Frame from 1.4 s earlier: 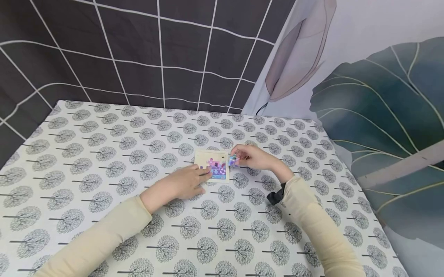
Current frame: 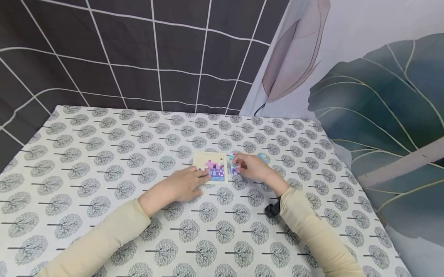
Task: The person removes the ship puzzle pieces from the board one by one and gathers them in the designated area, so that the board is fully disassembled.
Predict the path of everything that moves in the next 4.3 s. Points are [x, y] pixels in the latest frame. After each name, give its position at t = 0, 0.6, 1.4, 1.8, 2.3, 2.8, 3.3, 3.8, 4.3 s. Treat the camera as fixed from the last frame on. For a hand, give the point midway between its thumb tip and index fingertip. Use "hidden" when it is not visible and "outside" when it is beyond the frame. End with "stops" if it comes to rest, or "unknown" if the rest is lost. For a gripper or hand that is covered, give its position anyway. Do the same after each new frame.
right hand: [238, 169] [237, 169] [239, 168] [235, 165] [224, 164] [214, 161] [208, 162] stops

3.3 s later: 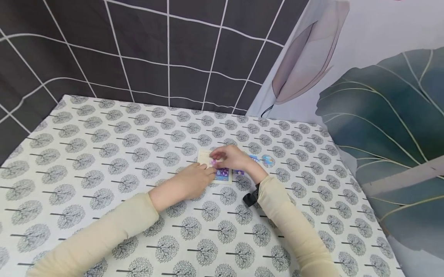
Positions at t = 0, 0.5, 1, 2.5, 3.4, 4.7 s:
pink puzzle piece: [214, 162] [213, 163] [213, 163] [214, 163] [217, 157] [234, 161]
right hand: [214, 161] [213, 162] [214, 161] [215, 165] [218, 156] [236, 160]

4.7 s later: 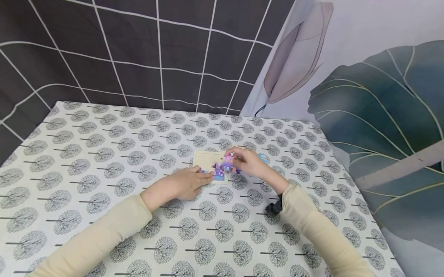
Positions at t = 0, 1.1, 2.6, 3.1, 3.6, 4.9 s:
pink puzzle piece: [228, 161] [244, 165] [249, 165] [250, 167] [250, 167] [249, 171]
right hand: [230, 159] [246, 164] [252, 165] [252, 168] [253, 167] [235, 158]

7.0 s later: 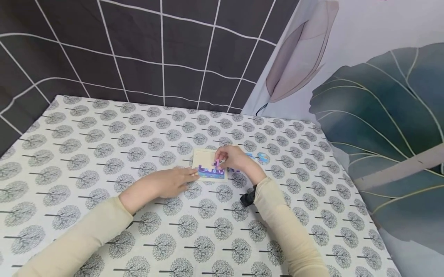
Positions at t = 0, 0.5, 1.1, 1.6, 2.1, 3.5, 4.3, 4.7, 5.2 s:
purple and white puzzle piece: [218, 165] [218, 164] [218, 163] [223, 161] [233, 162] [260, 165] [264, 169] stops
right hand: [219, 165] [219, 165] [221, 163] [226, 161] [236, 161] [263, 165] [266, 170] stops

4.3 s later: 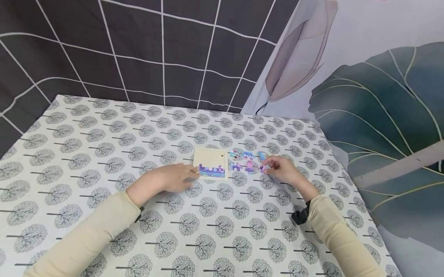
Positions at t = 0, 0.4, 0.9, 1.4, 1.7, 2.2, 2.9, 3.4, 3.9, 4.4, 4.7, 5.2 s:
right hand: [267, 169] [267, 169] [266, 169] [266, 165] [262, 161] [246, 155] [222, 153] [210, 159] [204, 163] [202, 165] stops

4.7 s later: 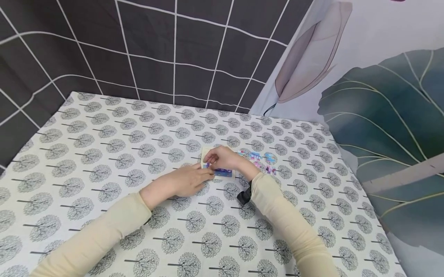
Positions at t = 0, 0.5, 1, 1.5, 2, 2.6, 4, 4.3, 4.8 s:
blue sea corner puzzle piece: [207, 165] [208, 165] [208, 164] [210, 160] [217, 163] [226, 167] [246, 180] stops
right hand: [210, 166] [211, 167] [211, 166] [211, 159] [217, 161] [228, 164] [247, 178] stops

